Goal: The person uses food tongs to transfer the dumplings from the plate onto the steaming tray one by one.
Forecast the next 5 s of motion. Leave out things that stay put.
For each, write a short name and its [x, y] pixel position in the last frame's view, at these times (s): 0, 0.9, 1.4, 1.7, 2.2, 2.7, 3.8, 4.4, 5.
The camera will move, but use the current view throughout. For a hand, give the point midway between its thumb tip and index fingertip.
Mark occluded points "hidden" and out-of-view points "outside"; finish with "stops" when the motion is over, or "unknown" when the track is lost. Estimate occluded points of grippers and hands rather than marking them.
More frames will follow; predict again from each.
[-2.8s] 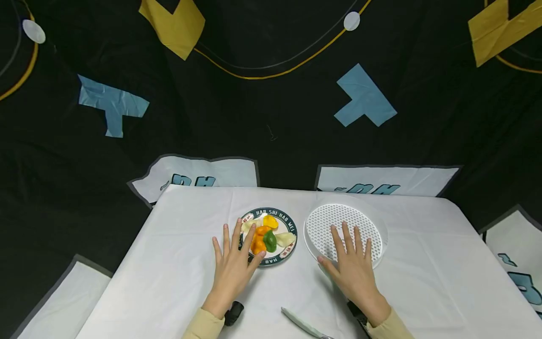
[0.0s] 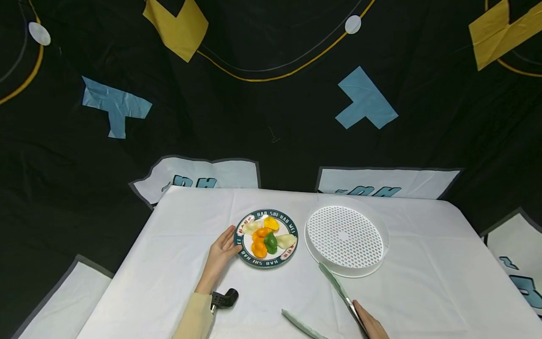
metal tongs with green tips: [334, 319] [333, 317] [327, 301] [321, 287] [317, 277] [316, 272] [302, 269] stops
right hand: [339, 317] [340, 323] [328, 304] [324, 288] [319, 277] [317, 272] [302, 269] stops

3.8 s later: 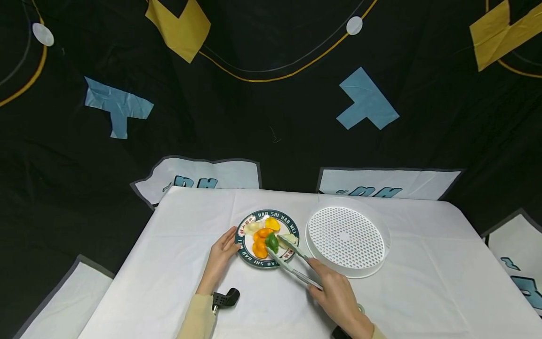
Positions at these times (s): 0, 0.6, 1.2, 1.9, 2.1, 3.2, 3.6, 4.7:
metal tongs with green tips: [304, 269] [304, 266] [305, 265] [317, 255] [330, 248] [377, 243] [388, 243] [393, 244]
green dumpling: [272, 243] [272, 243] [272, 245] [281, 231] [293, 224] [341, 217] [353, 217] [360, 222]
right hand: [303, 270] [301, 266] [304, 266] [319, 258] [331, 253] [377, 249] [388, 248] [394, 250]

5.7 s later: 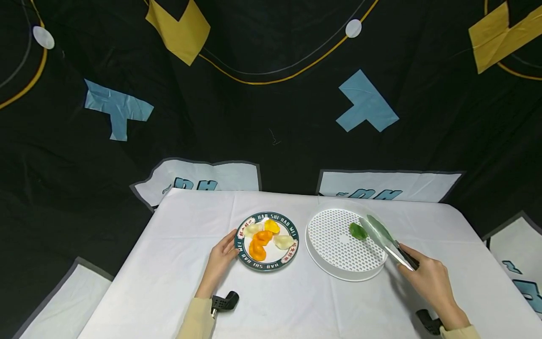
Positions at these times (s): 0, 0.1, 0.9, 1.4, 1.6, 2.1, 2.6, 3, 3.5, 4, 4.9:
metal tongs with green tips: [395, 249] [393, 248] [353, 249] [328, 257] [315, 262] [295, 270] [289, 267] [288, 267] [286, 266] [288, 263] [315, 248]
orange dumpling: [257, 250] [257, 250] [257, 250] [257, 250] [257, 250] [257, 250] [257, 250] [257, 250] [257, 248] [257, 245] [282, 226]
right hand: [394, 253] [391, 253] [355, 252] [330, 261] [319, 266] [297, 272] [291, 270] [289, 269] [288, 267] [291, 265] [317, 250]

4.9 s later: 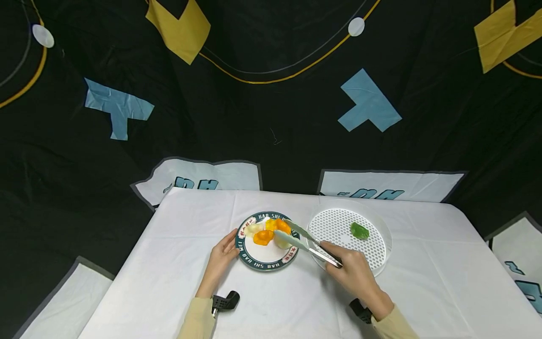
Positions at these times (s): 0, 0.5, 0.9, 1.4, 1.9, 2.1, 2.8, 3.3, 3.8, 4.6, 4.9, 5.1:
metal tongs with green tips: [316, 248] [331, 243] [345, 241] [360, 239] [369, 237] [369, 237] [370, 238] [369, 238] [362, 239] [335, 245] [324, 249] [322, 252]
orange dumpling: [283, 226] [298, 219] [313, 216] [329, 213] [339, 212] [341, 213] [344, 215] [346, 220] stops
right hand: [318, 250] [332, 246] [345, 244] [362, 243] [370, 242] [371, 242] [372, 242] [370, 242] [365, 242] [337, 248] [328, 253] [325, 254]

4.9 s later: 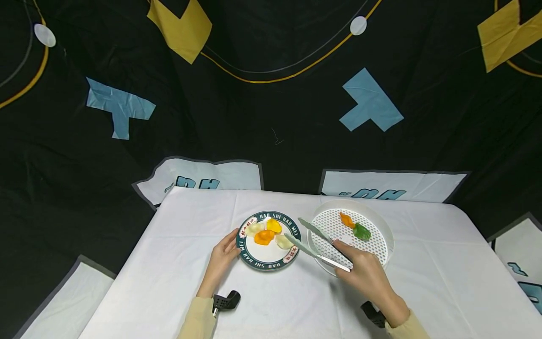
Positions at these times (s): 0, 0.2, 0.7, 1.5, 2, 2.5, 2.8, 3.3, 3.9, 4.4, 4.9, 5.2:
metal tongs with green tips: [325, 250] [323, 252] [314, 255] [307, 255] [307, 255] [308, 253] [308, 250] [314, 246] [326, 240] [339, 240] [354, 241] [364, 245]
white dumpling: [285, 242] [285, 242] [285, 242] [285, 242] [284, 241] [283, 240] [283, 237] [285, 229] [298, 220] [310, 219] [325, 219] [334, 223]
right hand: [329, 253] [326, 254] [318, 257] [311, 257] [310, 258] [311, 256] [313, 254] [315, 249] [328, 243] [341, 243] [356, 246] [365, 250]

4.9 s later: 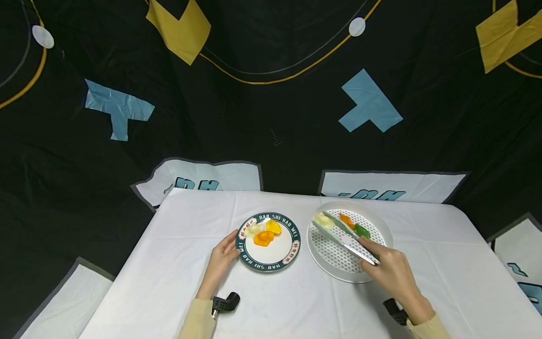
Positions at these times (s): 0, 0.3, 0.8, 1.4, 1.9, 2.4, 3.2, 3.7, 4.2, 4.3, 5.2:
metal tongs with green tips: [353, 242] [364, 246] [377, 252] [386, 257] [387, 258] [386, 259] [374, 254] [353, 251] [333, 248] [329, 247] [303, 243]
white dumpling: [324, 220] [334, 223] [348, 229] [357, 234] [358, 236] [359, 240] [358, 249] stops
right hand: [355, 247] [365, 251] [378, 256] [387, 261] [387, 263] [387, 264] [378, 258] [357, 255] [335, 252] [332, 252] [306, 246]

